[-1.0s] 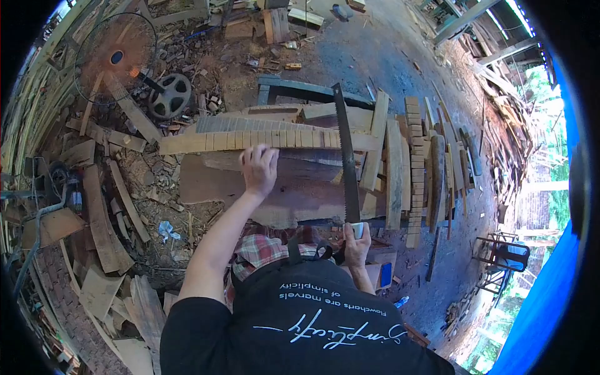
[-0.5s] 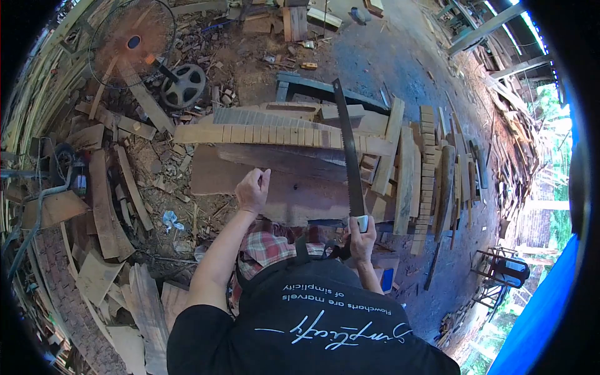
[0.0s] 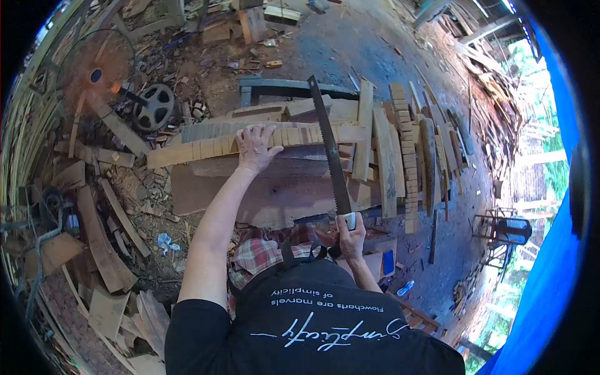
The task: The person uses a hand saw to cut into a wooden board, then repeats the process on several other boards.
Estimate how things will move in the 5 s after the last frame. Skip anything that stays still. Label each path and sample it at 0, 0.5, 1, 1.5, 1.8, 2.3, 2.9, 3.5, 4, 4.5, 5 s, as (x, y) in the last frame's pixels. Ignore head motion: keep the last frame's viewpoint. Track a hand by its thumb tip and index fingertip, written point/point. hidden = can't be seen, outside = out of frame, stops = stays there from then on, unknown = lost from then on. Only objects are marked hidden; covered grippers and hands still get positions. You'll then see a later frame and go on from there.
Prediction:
hand saw with white handle: (333, 155) (331, 145) (323, 149) (326, 144) (293, 146) (280, 155) (275, 163) (269, 143) (270, 143) (274, 152) (273, 155)
long pale notched wooden board: (260, 141) (280, 137) (295, 133) (301, 131) stops
left hand: (280, 145)/(272, 124) (307, 143)/(300, 121) (253, 157)/(244, 134) (254, 133)/(245, 124) (249, 129)/(245, 127) (250, 123)/(245, 122) stops
right hand: (340, 217)/(343, 222) (335, 201)/(339, 205) (334, 209)/(339, 215) (334, 207)/(340, 213) (312, 204)/(321, 208) (291, 199)/(301, 200) (284, 205)/(294, 204) (276, 176)/(287, 177) (277, 182)/(287, 181) (286, 203)/(297, 200) (285, 211)/(296, 210)

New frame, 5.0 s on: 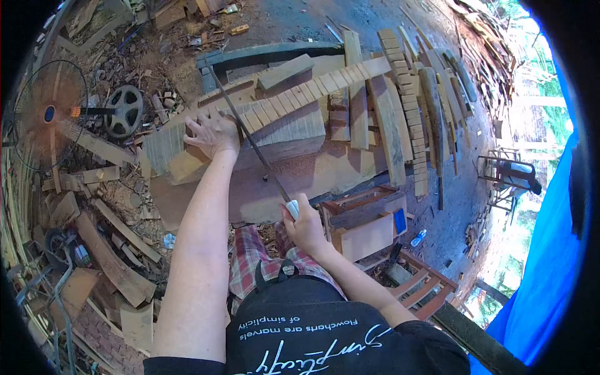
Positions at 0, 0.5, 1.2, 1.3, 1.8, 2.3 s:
hand saw with white handle: (254, 145) (244, 130) (242, 123) (248, 135) (249, 137) (244, 127)
right hand: (281, 209)/(293, 205) (274, 196)/(286, 192) (270, 185)/(282, 181) (280, 203)/(291, 199) (280, 205)/(293, 204) (272, 190)/(282, 186)

